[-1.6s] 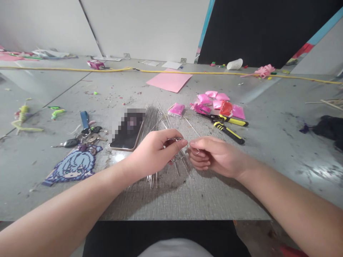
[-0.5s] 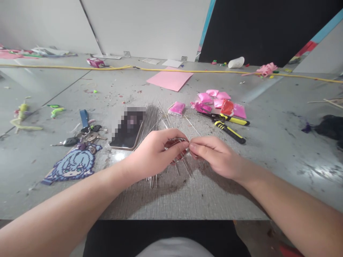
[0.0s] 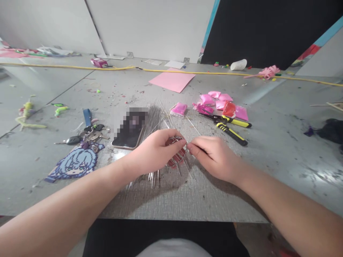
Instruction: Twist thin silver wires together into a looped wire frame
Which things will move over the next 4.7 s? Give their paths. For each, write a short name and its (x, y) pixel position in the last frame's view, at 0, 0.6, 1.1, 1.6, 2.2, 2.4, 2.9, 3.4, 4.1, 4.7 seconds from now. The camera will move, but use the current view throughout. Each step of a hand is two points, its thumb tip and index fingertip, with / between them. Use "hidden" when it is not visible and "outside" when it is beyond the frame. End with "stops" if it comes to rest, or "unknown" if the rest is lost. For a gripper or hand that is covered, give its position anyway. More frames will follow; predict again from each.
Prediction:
looped silver wire frame: (177, 150) (178, 150) (178, 151) (178, 151) (178, 150) (177, 150) (180, 157) (181, 158) (177, 151) (177, 149)
left hand: (189, 142)/(187, 149) (189, 141)/(188, 148) (189, 140)/(187, 148) (189, 141)/(188, 148) (188, 147)/(184, 153) (187, 149)/(183, 155) (185, 160)/(179, 164) (183, 163)/(178, 166) (184, 148)/(182, 153) (184, 149)/(182, 154)
right hand: (189, 147)/(202, 158) (189, 144)/(191, 155) (189, 144)/(196, 155) (195, 141)/(193, 156) (187, 150)/(199, 162) (187, 152)/(199, 163) (186, 162)/(194, 169) (186, 168)/(192, 171) (187, 148)/(188, 156) (188, 148)/(191, 158)

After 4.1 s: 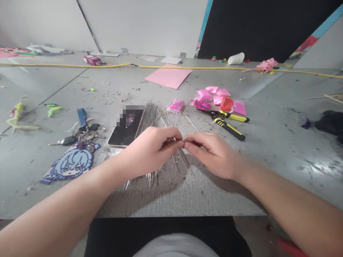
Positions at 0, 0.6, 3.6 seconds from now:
looped silver wire frame: (174, 148) (174, 146) (176, 164)
left hand: (180, 144)/(179, 150) (181, 145)/(179, 151) (131, 199)/(131, 190)
right hand: (184, 144)/(185, 152) (185, 144)/(188, 154) (187, 143)/(192, 154)

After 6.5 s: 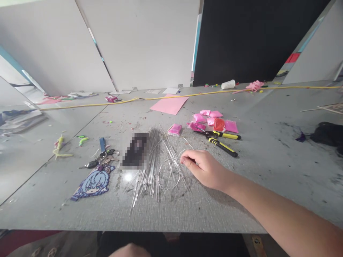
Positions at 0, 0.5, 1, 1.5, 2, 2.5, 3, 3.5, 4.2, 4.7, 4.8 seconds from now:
looped silver wire frame: (173, 173) (176, 158) (180, 170) (180, 164) (174, 163) (172, 160) (173, 160) (171, 157) (175, 162) stops
left hand: (146, 228)/(145, 225) (179, 157)/(177, 164) (173, 170)/(180, 171) (176, 167)/(180, 169) (175, 163)/(178, 165) (176, 155)/(174, 164) (174, 157)/(175, 162) (170, 155)/(173, 157) (179, 160)/(179, 170) stops
right hand: (182, 159)/(185, 167) (187, 155)/(187, 160) (186, 171)/(182, 171) (184, 165)/(184, 168) (186, 165)/(187, 165) (187, 155)/(183, 157) (192, 146)/(198, 156) (193, 149)/(199, 159) (184, 163)/(181, 166) (182, 164)/(181, 166) (182, 164)/(181, 167)

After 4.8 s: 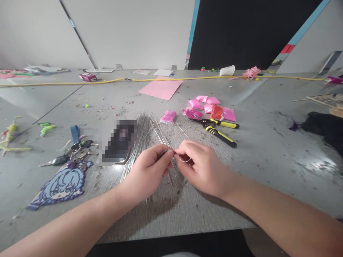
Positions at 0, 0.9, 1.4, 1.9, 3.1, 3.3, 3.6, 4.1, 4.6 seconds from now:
left hand: (174, 152)/(173, 164) (171, 151)/(172, 160) (174, 151)/(172, 163) (170, 148)/(170, 157) (173, 156)/(173, 159) (173, 153)/(171, 159) (176, 154)/(173, 164) (174, 157)/(172, 158) (171, 161)/(170, 165)
right hand: (178, 159)/(177, 162) (186, 168)/(179, 158) (190, 165)/(172, 171) (183, 165)/(175, 166) (174, 165)/(200, 172) (182, 166)/(187, 180) (188, 164)/(182, 178) (181, 159)/(205, 168) (177, 167)/(197, 177)

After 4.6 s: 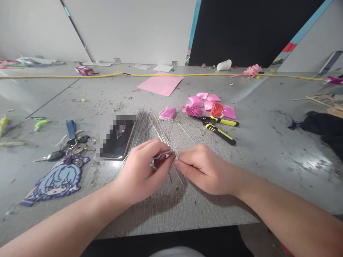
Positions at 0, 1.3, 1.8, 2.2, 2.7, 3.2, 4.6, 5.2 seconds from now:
left hand: (170, 157)/(169, 162) (173, 153)/(166, 161) (174, 153)/(169, 158) (170, 157)/(167, 162) (170, 157)/(168, 161) (171, 154)/(170, 157) (172, 160)/(172, 156) (171, 155)/(171, 155)
right hand: (177, 164)/(196, 175) (182, 155)/(205, 167) (181, 160)/(205, 168) (179, 161)/(200, 170) (178, 158)/(200, 167) (183, 160)/(199, 173) (178, 166)/(185, 171) (175, 159)/(184, 166)

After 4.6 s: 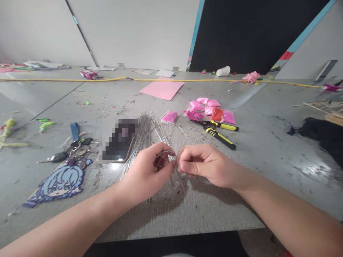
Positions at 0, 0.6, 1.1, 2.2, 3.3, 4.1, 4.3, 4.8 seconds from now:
left hand: (174, 163)/(174, 160) (173, 158)/(173, 158) (175, 155)/(172, 156) (179, 163)/(174, 167) (180, 165)/(175, 166) (181, 159)/(174, 166) (179, 159)/(173, 165) (179, 161)/(171, 168)
right hand: (180, 169)/(187, 174) (178, 162)/(186, 170) (181, 158)/(186, 169) (180, 161)/(199, 173) (180, 164)/(201, 175) (183, 158)/(202, 172) (182, 161)/(206, 172) (182, 165)/(201, 176)

